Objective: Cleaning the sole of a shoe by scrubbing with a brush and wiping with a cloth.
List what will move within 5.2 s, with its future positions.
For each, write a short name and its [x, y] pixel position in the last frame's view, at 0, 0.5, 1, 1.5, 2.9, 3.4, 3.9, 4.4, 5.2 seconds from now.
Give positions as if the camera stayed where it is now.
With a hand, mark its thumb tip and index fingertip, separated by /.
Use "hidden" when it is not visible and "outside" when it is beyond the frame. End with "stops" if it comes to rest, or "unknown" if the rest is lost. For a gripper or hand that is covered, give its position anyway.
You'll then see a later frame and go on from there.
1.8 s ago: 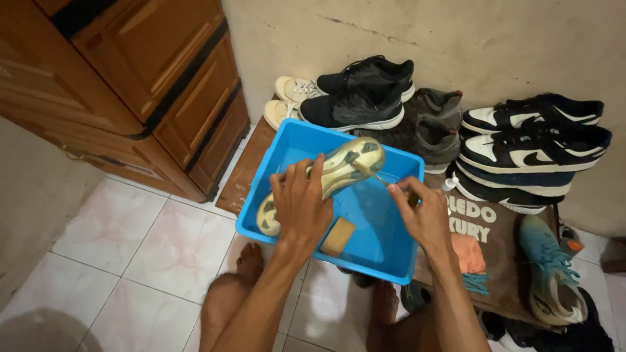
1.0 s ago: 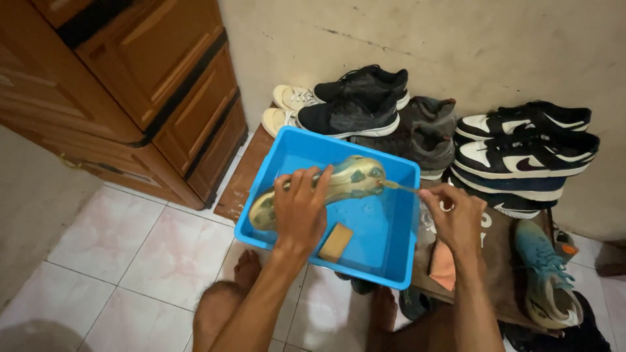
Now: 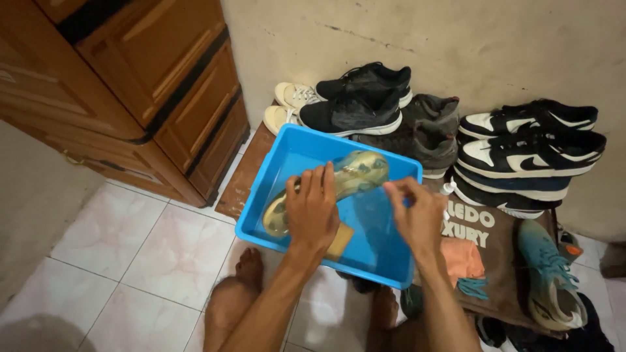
gold-soled soccer cleat: [326, 191] [324, 192] [324, 190] [327, 192] [325, 193] [326, 196] [328, 193] [334, 193] [347, 197]
toothbrush: [384, 180] [395, 187] [403, 182] [397, 186] [396, 186] [399, 186] [411, 184] [410, 202] [432, 196]
left hand: [322, 192]/[332, 162] [319, 191]/[340, 169] [321, 185]/[341, 168] [321, 190]/[338, 168] [325, 209]/[336, 170] [323, 200]/[339, 173] [324, 205]/[341, 178] [327, 196]/[349, 185] [336, 205]/[349, 186]
right hand: [386, 185]/[392, 192] [395, 189]/[399, 195] [411, 184]/[417, 191] [401, 193]/[405, 200] [401, 191]/[407, 198] [405, 190]/[409, 198] [421, 190]/[423, 197] [415, 205]/[418, 210] [442, 206]/[442, 211]

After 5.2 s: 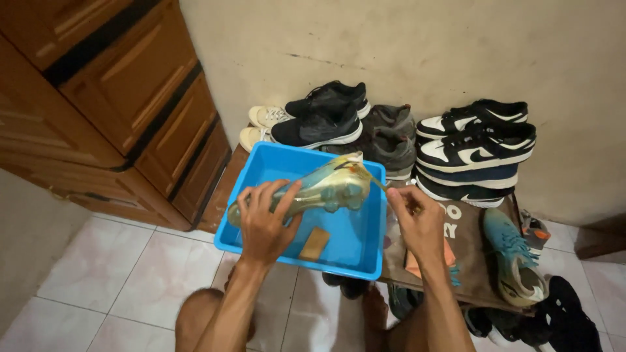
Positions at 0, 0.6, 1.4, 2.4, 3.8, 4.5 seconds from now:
gold-soled soccer cleat: [303, 193] [312, 188] [309, 186] [318, 192] [293, 201] [304, 205]
toothbrush: [379, 185] [380, 177] [377, 170] [342, 183] [374, 192] [367, 192]
left hand: [297, 202]/[301, 181] [310, 207]/[298, 170] [311, 208]/[296, 167] [325, 196]/[304, 184] [288, 198]/[307, 174] [301, 221]/[316, 180]
right hand: [388, 193]/[390, 197] [389, 190]/[384, 195] [385, 181]/[378, 193] [344, 186]/[347, 198] [382, 194]/[382, 193] [374, 191]/[378, 192]

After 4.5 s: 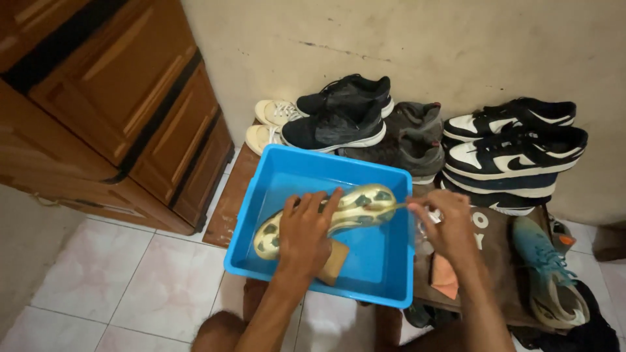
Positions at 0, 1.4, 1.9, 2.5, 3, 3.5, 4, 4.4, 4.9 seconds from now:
gold-soled soccer cleat: [325, 218] [322, 216] [313, 213] [312, 216] [312, 217] [295, 213] [299, 209] [311, 209] [371, 213]
toothbrush: [397, 206] [389, 205] [375, 204] [384, 203] [388, 203] [375, 226] [361, 225] [349, 231] [349, 231]
left hand: [321, 235]/[340, 191] [325, 233]/[330, 185] [305, 214]/[327, 182] [310, 209]/[330, 186] [311, 211]/[328, 186] [287, 211]/[300, 178] [306, 226]/[293, 178] [317, 227]/[307, 185] [376, 235]/[363, 190]
right hand: [406, 206]/[410, 206] [400, 214]/[400, 215] [386, 213]/[386, 220] [391, 210]/[396, 213] [399, 213]/[406, 217] [394, 233]/[391, 232] [379, 236]/[376, 237] [352, 235]/[355, 221] [444, 228]/[445, 227]

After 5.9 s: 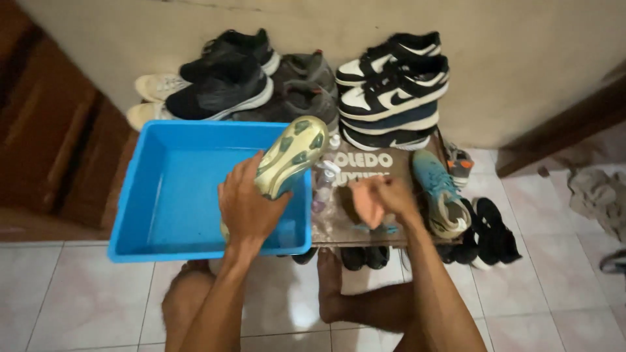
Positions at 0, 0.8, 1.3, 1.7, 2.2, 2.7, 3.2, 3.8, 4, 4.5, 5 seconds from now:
gold-soled soccer cleat: [274, 176] [207, 184] [199, 179] [193, 173] [214, 162] [211, 177] [211, 187] [207, 188] [204, 180] [207, 181] [211, 191]
orange cloth: [369, 200] [330, 188] [258, 154] [281, 160] [278, 146] [283, 146] [254, 165] [241, 190] [237, 199] [280, 162] [277, 163]
left hand: [287, 195]/[264, 152] [229, 204]/[184, 163] [226, 204]/[178, 165] [218, 189]/[169, 160] [244, 202]/[183, 156] [232, 207]/[182, 169] [233, 214]/[182, 183] [238, 215]/[184, 180] [228, 209]/[176, 168] [206, 204]/[187, 158] [215, 206]/[188, 167]
right hand: [375, 183]/[375, 188] [312, 211]/[316, 200] [252, 160]/[257, 148] [271, 149]/[268, 130] [234, 155]/[252, 137] [245, 159]/[255, 138] [225, 189]/[223, 170] [221, 212]/[211, 190] [224, 213]/[199, 196] [263, 175]/[252, 143] [256, 177]/[247, 150]

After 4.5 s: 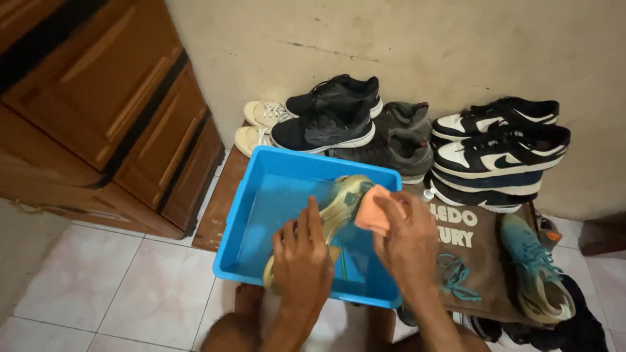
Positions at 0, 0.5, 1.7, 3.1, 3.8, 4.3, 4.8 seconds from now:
gold-soled soccer cleat: [323, 225] [327, 236] [331, 259] [321, 247] [335, 230] [338, 240] [342, 232]
orange cloth: [376, 209] [373, 213] [380, 236] [365, 222] [417, 212] [421, 214] [443, 217]
left hand: [315, 246]/[311, 200] [324, 250]/[313, 210] [326, 241]/[328, 220] [317, 232]/[332, 201] [343, 222]/[354, 202] [329, 233]/[357, 212] [331, 239]/[359, 221]
right hand: [378, 230]/[377, 198] [371, 230]/[370, 202] [383, 240]/[377, 236] [364, 239]/[353, 228] [406, 228]/[411, 213] [421, 219]/[407, 207] [441, 214]/[435, 204]

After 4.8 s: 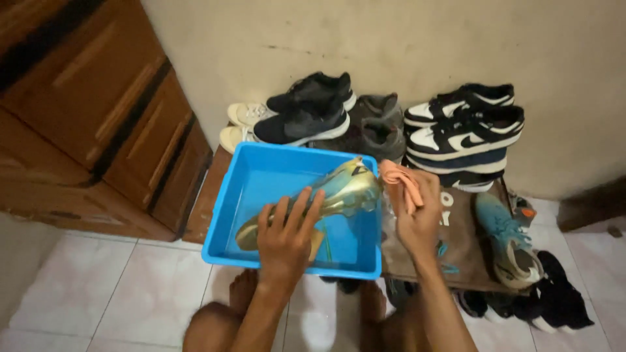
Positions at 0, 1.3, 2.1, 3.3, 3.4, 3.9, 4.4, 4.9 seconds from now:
gold-soled soccer cleat: [311, 203] [294, 196] [297, 192] [294, 195] [294, 194] [298, 198] [296, 195] [299, 190]
orange cloth: [400, 184] [371, 170] [345, 186] [355, 186] [369, 171] [336, 178] [346, 173] [320, 203]
left hand: [302, 211]/[325, 192] [288, 215]/[290, 170] [301, 219]/[287, 173] [300, 221]/[282, 177] [301, 221]/[281, 177] [307, 223]/[282, 185] [306, 222]/[280, 182] [309, 219]/[288, 176]
right hand: [398, 182]/[392, 173] [379, 171]/[361, 165] [342, 183]/[343, 184] [356, 163]/[361, 185] [368, 158]/[366, 167] [343, 183]/[327, 171] [349, 177]/[338, 166] [321, 200]/[299, 193]

